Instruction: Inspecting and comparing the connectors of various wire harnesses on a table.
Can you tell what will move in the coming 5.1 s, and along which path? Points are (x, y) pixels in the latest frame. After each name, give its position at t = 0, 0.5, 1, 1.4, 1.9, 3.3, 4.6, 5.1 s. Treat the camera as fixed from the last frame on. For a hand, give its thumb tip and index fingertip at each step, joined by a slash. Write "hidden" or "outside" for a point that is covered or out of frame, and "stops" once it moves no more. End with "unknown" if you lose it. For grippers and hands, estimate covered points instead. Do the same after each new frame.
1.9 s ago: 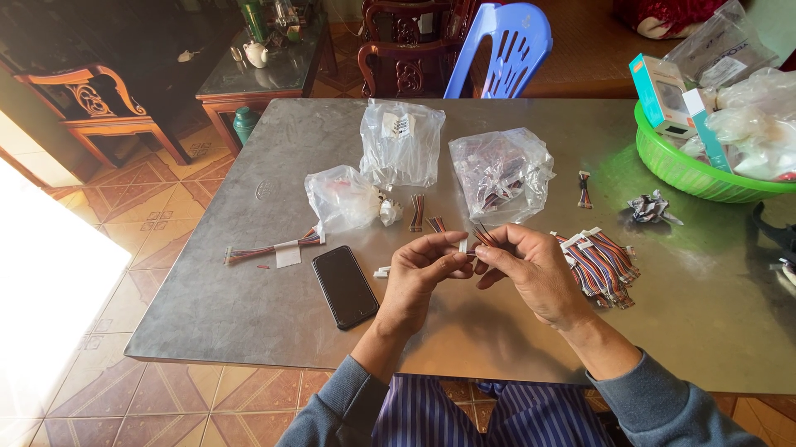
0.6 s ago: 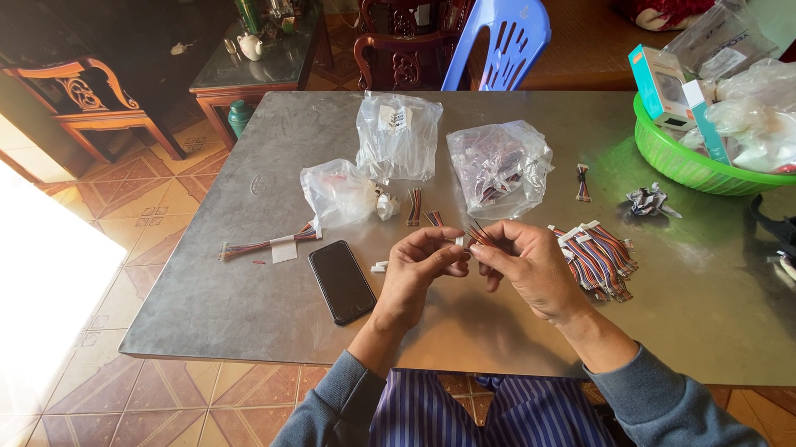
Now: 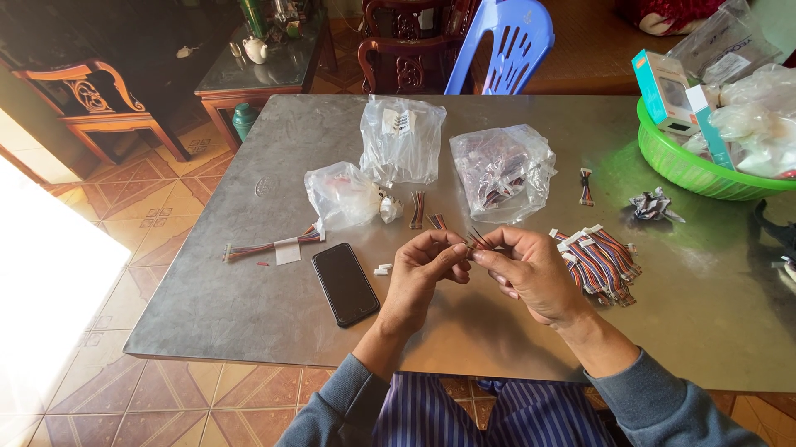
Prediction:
right hand: (478, 256)/(475, 253) (477, 252)/(477, 253) (478, 252)/(478, 249) (489, 247)/(491, 250) (490, 252)/(493, 257) (484, 250)/(485, 251) stops

